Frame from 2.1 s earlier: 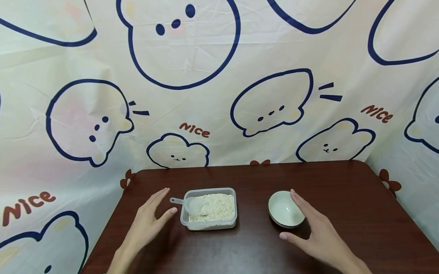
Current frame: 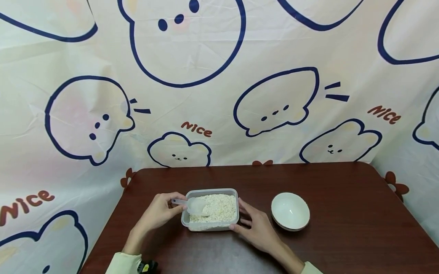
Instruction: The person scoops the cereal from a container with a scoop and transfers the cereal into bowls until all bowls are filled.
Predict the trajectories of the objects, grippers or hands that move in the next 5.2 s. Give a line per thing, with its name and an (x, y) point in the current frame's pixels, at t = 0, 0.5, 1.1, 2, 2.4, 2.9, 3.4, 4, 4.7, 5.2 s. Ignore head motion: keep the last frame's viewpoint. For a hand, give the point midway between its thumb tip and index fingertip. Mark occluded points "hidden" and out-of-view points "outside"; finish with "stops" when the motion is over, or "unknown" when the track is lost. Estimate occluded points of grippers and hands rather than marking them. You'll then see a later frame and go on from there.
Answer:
translucent plastic scoop: (193, 205) (194, 205) (203, 205) (208, 208) (206, 205) (204, 203) (201, 202) (201, 199) (216, 193) (237, 193)
left hand: (183, 205) (183, 204) (194, 206) (199, 208) (196, 207) (192, 205) (190, 203) (189, 201) (202, 194) (223, 194)

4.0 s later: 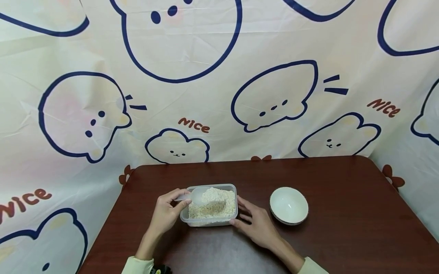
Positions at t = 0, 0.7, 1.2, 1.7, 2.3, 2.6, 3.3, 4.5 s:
translucent plastic scoop: (200, 196) (214, 190) (235, 189) (255, 191) (268, 192) (272, 194) (276, 196) (265, 190)
left hand: (187, 198) (200, 191) (221, 190) (241, 191) (256, 191) (260, 192) (265, 192) (252, 188)
right hand: (228, 207) (248, 211) (281, 209) (301, 209) (298, 210) stops

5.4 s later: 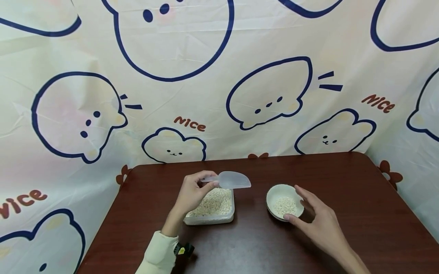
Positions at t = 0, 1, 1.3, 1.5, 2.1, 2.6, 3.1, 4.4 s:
translucent plastic scoop: (229, 180) (198, 185) (192, 188) (188, 190) (185, 193) (192, 194) (200, 193) (209, 195)
left hand: (214, 181) (183, 188) (177, 191) (173, 193) (170, 195) (180, 194) (190, 195) (202, 195)
right hand: (284, 200) (246, 208) (236, 208) (232, 208) (227, 207) unknown

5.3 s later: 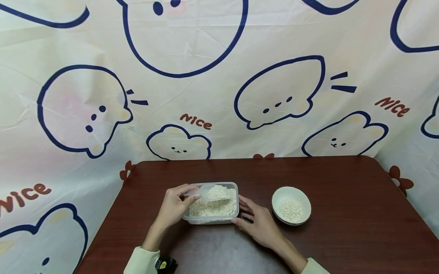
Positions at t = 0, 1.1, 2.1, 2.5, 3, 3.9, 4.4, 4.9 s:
translucent plastic scoop: (207, 193) (200, 190) (215, 183) (230, 183) (248, 186) (273, 191) stops
left hand: (196, 193) (187, 192) (202, 185) (216, 184) (233, 187) (260, 190) stops
right hand: (230, 207) (230, 206) (246, 209) (264, 208) (286, 210) (303, 210) stops

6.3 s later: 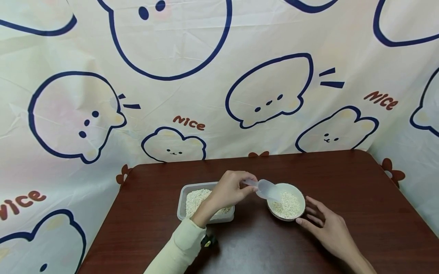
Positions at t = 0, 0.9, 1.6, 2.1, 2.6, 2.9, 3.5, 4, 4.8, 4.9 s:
translucent plastic scoop: (265, 189) (244, 181) (216, 181) (200, 186) (191, 192) (188, 196) (187, 199) (191, 204) (201, 205) (202, 205)
left hand: (253, 187) (231, 182) (202, 183) (186, 188) (177, 193) (175, 196) (173, 200) (179, 203) (192, 204) (193, 204)
right hand: (296, 207) (296, 203) (272, 203) (252, 205) (239, 208) (233, 208) (227, 207) stops

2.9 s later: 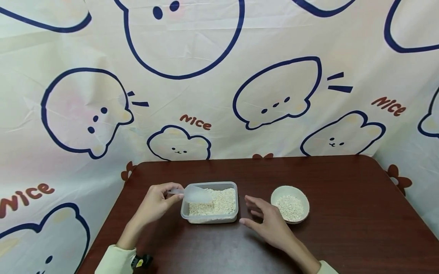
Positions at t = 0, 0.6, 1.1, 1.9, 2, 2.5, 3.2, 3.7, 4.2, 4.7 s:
translucent plastic scoop: (193, 195) (191, 198) (195, 202) (205, 204) (207, 204) (215, 205) (214, 203) (209, 199) (203, 196) (199, 193)
left hand: (180, 194) (178, 198) (184, 202) (197, 203) (197, 203) (206, 202) (205, 203) (200, 199) (192, 197) (186, 195)

